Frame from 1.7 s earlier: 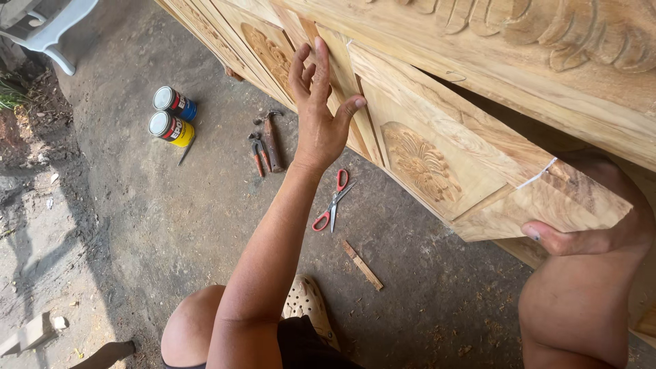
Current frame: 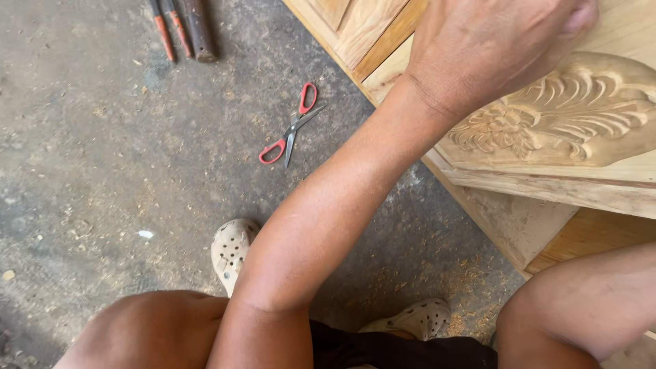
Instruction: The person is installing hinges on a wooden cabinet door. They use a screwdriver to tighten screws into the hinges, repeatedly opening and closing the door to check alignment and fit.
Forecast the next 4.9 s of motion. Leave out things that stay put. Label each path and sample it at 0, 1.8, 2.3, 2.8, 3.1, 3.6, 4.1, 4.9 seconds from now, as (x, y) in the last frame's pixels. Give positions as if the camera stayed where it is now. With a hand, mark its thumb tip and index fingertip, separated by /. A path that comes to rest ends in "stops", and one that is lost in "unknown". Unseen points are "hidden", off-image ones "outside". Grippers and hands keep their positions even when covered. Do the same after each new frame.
carved wooden cabinet door: (584, 118) (588, 119) (600, 105) (585, 90) (616, 105) (612, 95) (626, 97) (623, 98)

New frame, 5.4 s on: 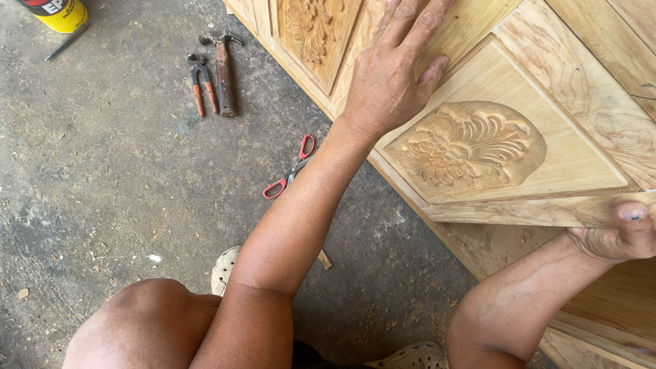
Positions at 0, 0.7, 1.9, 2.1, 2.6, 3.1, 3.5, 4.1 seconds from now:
carved wooden cabinet door: (521, 138) (524, 137) (521, 141) (517, 145) (521, 158) (485, 152) (484, 158) (436, 166)
left hand: (443, 59)/outside (457, 64)/(437, 34) (459, 62)/(439, 22) (462, 54)/(447, 9) (427, 46)/outside (411, 46)/outside (418, 44)/(485, 11) (451, 42)/(464, 20)
right hand: (626, 202)/(644, 164) (624, 207)/(624, 176) (618, 207)/(625, 195) (612, 208)/(637, 175) (567, 226)/(641, 195) (532, 255)/(543, 223) (494, 285)/(517, 244) (529, 169)/(534, 148)

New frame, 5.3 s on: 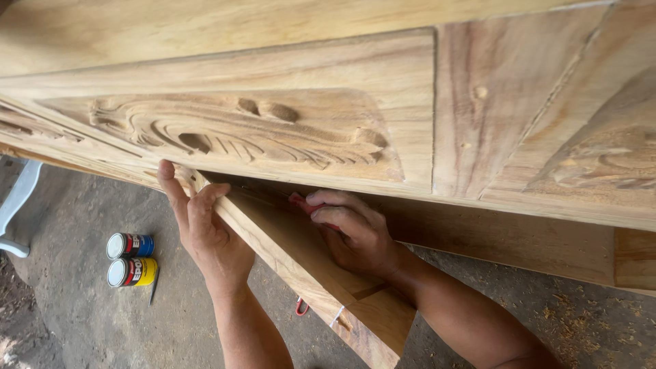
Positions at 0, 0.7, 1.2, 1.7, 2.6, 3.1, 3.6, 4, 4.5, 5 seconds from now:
carved wooden cabinet door: (297, 261) (296, 265) (297, 266) (296, 266) (295, 264) (296, 263) (297, 259) (310, 245) (348, 212) (370, 179)
red-handled screwdriver: (301, 203) (296, 204) (298, 208) (295, 202) (297, 207) (297, 207) (296, 203) (382, 189) (398, 162) hidden
left hand: (239, 188)/(224, 188) (247, 189)/(223, 186) (247, 191)/(225, 187) (243, 190)/(224, 187) (241, 189)/(225, 185) (241, 190)/(226, 186) (234, 190)/(226, 184) (230, 188)/(230, 175) (238, 186)/(215, 162) (263, 175)/(212, 159)
right hand: (318, 216)/(318, 216) (320, 232)/(308, 207) (306, 234)/(312, 199) (313, 234)/(310, 203) (309, 239)/(306, 201) (314, 234)/(308, 201) (310, 219)/(306, 194) (395, 239)/(370, 205) (425, 240)/(416, 196) (481, 167)/(466, 143)

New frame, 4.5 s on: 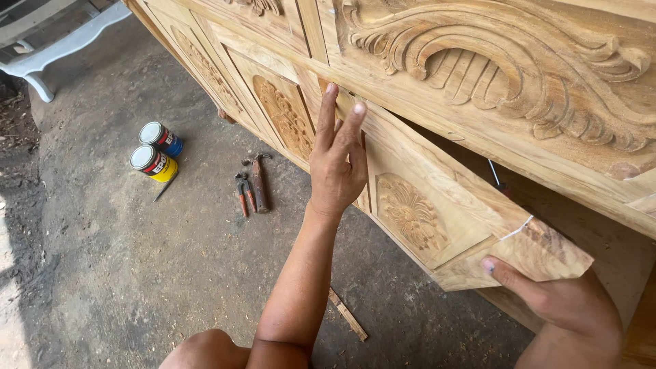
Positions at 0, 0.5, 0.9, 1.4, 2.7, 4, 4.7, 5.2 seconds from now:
carved wooden cabinet door: (441, 205) (456, 188) (486, 163) (493, 160) (471, 178) (481, 182) stops
left hand: (351, 134)/(355, 102) (369, 136)/(341, 99) (393, 141)/(350, 104) (402, 136)/(357, 97) (392, 136)/(352, 98) (395, 132)/(357, 100) (394, 134)/(362, 102) (378, 135)/(353, 102)
right hand: (490, 263)/(500, 222) (555, 226)/(546, 199) (619, 203)/(607, 197) (649, 202)/(636, 184) (541, 237)/(576, 197) (550, 253)/(570, 215) (546, 251)/(570, 207) (545, 248)/(561, 231)

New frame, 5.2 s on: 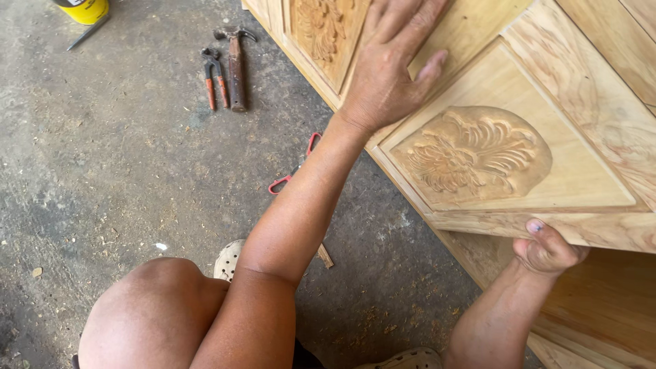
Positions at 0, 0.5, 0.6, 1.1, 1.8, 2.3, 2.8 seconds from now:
carved wooden cabinet door: (528, 149) (546, 138) (550, 141) (564, 152) (562, 145) (549, 147) (491, 144)
left hand: (444, 56)/outside (471, 71)/outside (467, 80)/outside (441, 110)/(427, 39) (445, 104)/(433, 44) (483, 96)/(462, 34) outside
right hand: (531, 223)/(558, 214) (569, 229)/(607, 184) (572, 233)/(608, 188) (578, 242)/(612, 200) (575, 232)/(613, 185) (560, 236)/(591, 203) (561, 229)/(576, 197)

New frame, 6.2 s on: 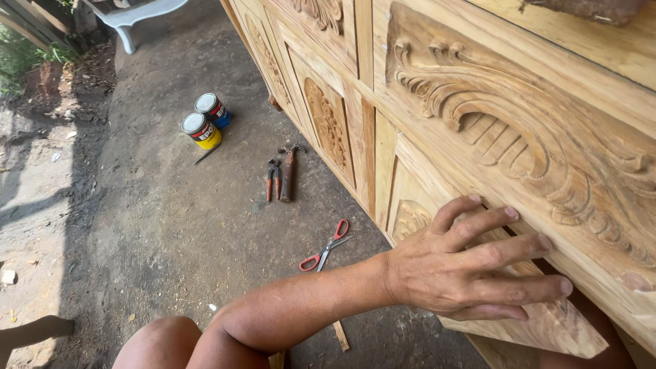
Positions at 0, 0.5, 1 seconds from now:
left hand: (527, 323)/(562, 293) (491, 337)/(503, 323) (535, 307)/(538, 303)

